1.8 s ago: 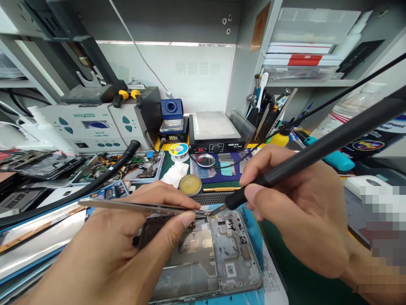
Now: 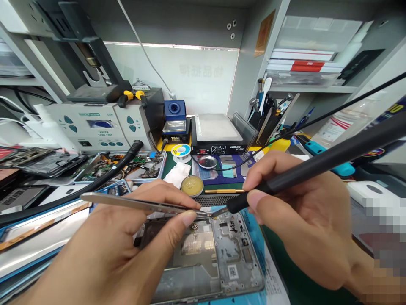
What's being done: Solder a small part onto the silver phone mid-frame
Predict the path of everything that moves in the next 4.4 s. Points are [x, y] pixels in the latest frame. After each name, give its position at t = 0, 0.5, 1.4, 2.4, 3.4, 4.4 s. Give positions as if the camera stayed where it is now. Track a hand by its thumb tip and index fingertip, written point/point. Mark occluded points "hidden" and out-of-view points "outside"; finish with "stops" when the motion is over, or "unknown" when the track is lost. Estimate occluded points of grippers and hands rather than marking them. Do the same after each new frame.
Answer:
black soldering iron: [308, 169] [309, 169] [312, 172] [311, 177] [313, 178] [315, 172]
right hand: [250, 197]/[255, 200] [249, 198]/[257, 201] [254, 198]/[258, 203] [249, 202]/[253, 206] [250, 203]/[257, 209] [255, 196]/[256, 203]

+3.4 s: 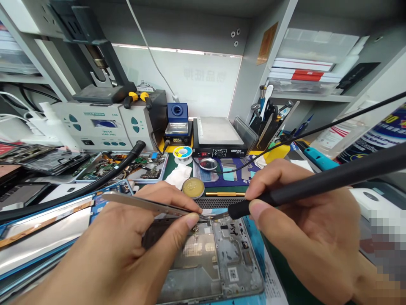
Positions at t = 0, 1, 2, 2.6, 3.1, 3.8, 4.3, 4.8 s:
black soldering iron: [312, 184] [315, 179] [321, 178] [319, 179] [319, 180] [320, 172] [317, 164] [315, 147]
metal tweezers: [157, 208] [157, 207] [159, 207] [159, 206] [159, 206] [158, 208] [158, 209] [130, 201]
left hand: [190, 216]/[200, 211] [192, 217]/[200, 213] [193, 213]/[201, 210] [194, 215]/[203, 215] [195, 214]/[205, 212] [193, 216]/[202, 215] [192, 211]/[201, 212] [173, 211]/[184, 203]
right hand: [252, 206]/[259, 212] [256, 200]/[258, 207] [255, 206]/[262, 206] [255, 208]/[265, 210] [255, 208]/[268, 212] [256, 195]/[262, 201] [256, 188]/[259, 194] [251, 170]/[260, 181]

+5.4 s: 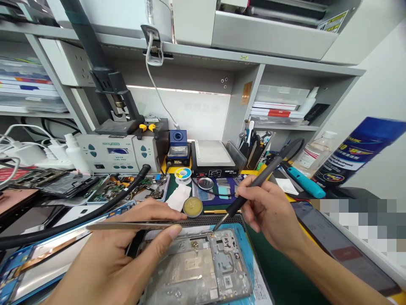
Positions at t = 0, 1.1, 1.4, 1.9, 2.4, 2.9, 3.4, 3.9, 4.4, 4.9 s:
black soldering iron: [261, 178] [256, 185] [255, 185] [256, 186] [255, 186] [255, 187] [255, 186] [255, 186] [257, 184] [257, 182]
metal tweezers: [138, 225] [144, 235] [144, 237] [151, 240] [153, 240] [154, 240] [154, 239] [153, 239] [145, 232] [145, 215]
left hand: [172, 227]/[181, 218] [169, 241]/[178, 235] [173, 238]/[181, 237] [174, 242]/[184, 242] [175, 243]/[185, 248] [174, 241]/[186, 246] [176, 240]/[188, 245] [174, 242]/[186, 246] [167, 235]/[176, 231] [167, 221]/[169, 221]
right hand: [238, 187]/[244, 197] [224, 200]/[229, 209] [222, 202]/[228, 211] [219, 204]/[226, 211] [216, 206]/[226, 214] [218, 203]/[226, 215] [219, 201]/[226, 213] [218, 201]/[226, 215] [226, 191]/[234, 205] [233, 184]/[242, 198]

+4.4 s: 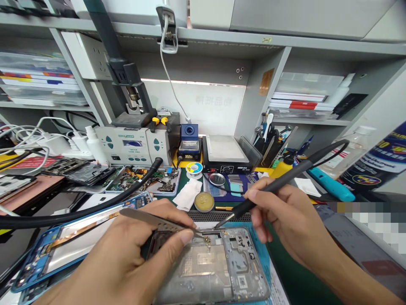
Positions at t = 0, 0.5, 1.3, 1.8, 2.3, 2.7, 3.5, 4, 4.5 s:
black soldering iron: [280, 182] [280, 180] [295, 210] [301, 222] [297, 215] [297, 216] [300, 208] [302, 209] [305, 206]
metal tweezers: [160, 223] [160, 207] hidden hidden hidden hidden hidden hidden hidden
silver phone mid-frame: [204, 269] [204, 269] [204, 269] [204, 269] [204, 269] [207, 266] [214, 256] [215, 263] [217, 267]
left hand: [181, 228]/[189, 225] [182, 215]/[183, 215] [197, 196]/[203, 200] [220, 190]/[212, 196] [203, 236]/[204, 212] outside/[188, 236] [173, 301]/[200, 229] [185, 283]/[199, 244] [187, 280]/[177, 272]
right hand: [244, 188]/[251, 203] [252, 180]/[261, 196] [261, 184]/[245, 175] [262, 196]/[245, 186] [265, 185]/[245, 180] [262, 182]/[250, 177] [265, 178]/[255, 172] [269, 178]/[257, 173] [272, 177]/[260, 170]

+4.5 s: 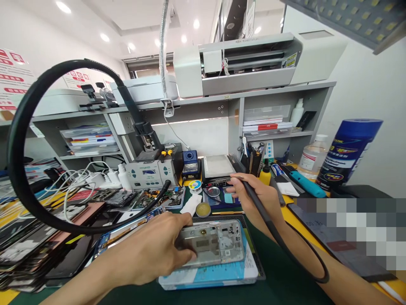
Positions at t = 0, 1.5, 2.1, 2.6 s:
silver phone mid-frame: [207, 243] [204, 211] [204, 215] [203, 218]
left hand: [188, 251]/[182, 246] [194, 212]/[189, 214] [189, 217]/[193, 221] [190, 221]/[193, 222]

